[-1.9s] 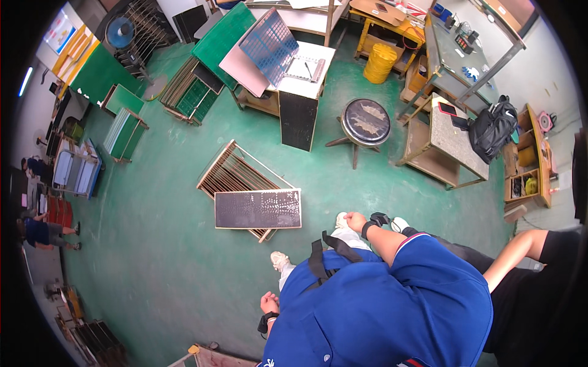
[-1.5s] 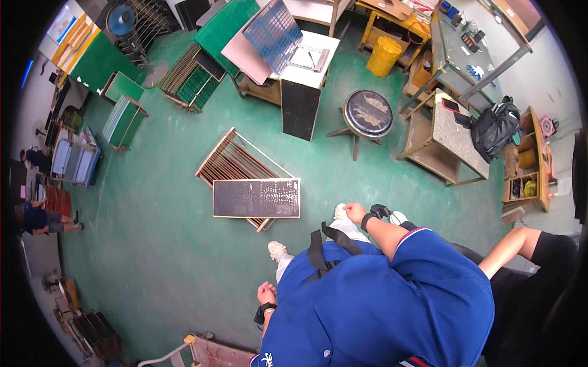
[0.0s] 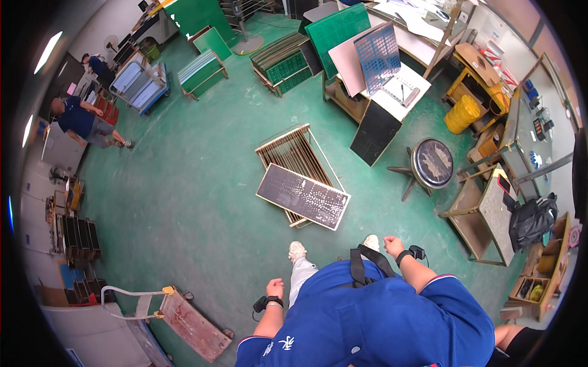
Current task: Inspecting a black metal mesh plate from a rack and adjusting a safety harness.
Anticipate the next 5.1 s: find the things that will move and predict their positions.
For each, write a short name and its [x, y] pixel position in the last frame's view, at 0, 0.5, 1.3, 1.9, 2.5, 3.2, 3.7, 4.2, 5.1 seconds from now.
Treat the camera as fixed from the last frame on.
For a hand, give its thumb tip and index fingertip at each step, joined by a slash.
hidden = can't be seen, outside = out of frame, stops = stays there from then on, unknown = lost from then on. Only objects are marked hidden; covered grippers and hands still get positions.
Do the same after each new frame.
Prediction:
left hand: [277, 283]/[281, 280] [280, 298]/[281, 296] [273, 304]/[272, 304] [266, 302]/[265, 303] [257, 306]/[256, 308] [195, 265]/[197, 263] [169, 264]/[170, 260] [187, 265]/[188, 260] [209, 274]/[210, 270]
right hand: [386, 241]/[383, 239] [388, 241]/[385, 240] [384, 241]/[382, 239] [386, 244]/[383, 242] [395, 245]/[392, 243] [467, 198]/[468, 191] [503, 191]/[505, 183] [455, 180]/[454, 172] [417, 191]/[415, 182]

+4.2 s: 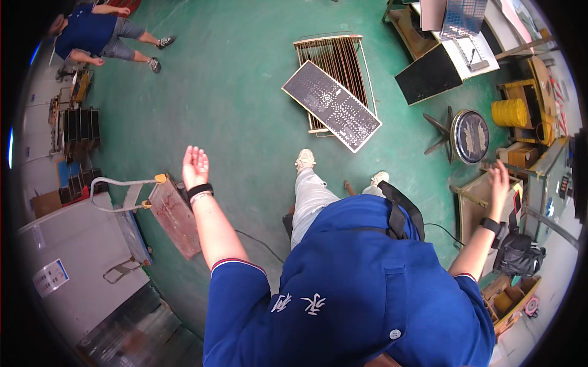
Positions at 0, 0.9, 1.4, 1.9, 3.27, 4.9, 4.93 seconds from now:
left hand: [188, 152]/[190, 147] [210, 166]/[212, 161] [212, 156]/[214, 150] [247, 149]/[252, 144] [277, 156]/[281, 152] [305, 180]/[310, 178] [300, 176]/[304, 174]
right hand: [498, 170]/[498, 162] [463, 157]/[464, 147] [498, 153]/[501, 142] [507, 143]/[509, 127] [499, 142]/[501, 126] [427, 157]/[424, 145] [427, 154]/[424, 143]

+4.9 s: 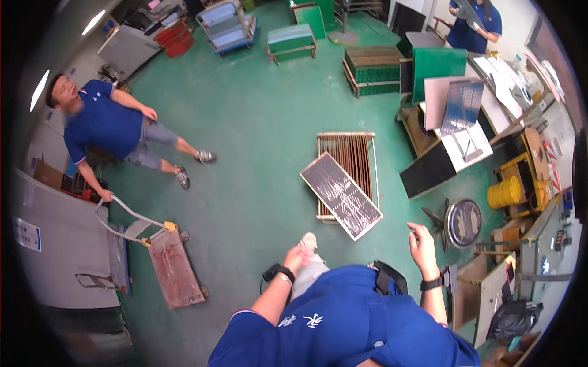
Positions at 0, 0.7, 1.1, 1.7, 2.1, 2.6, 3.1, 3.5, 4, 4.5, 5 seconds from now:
left hand: [305, 252]/[309, 251] [250, 234]/[253, 231] [289, 277]/[291, 275] [289, 268]/[292, 264] [289, 268]/[292, 265] [289, 268]/[293, 264] stops
right hand: [414, 236]/[412, 226] [439, 225]/[440, 216] [392, 284]/[393, 286] [394, 284]/[392, 285] [393, 282]/[391, 283] [393, 281]/[392, 281] [393, 280]/[391, 280] stops

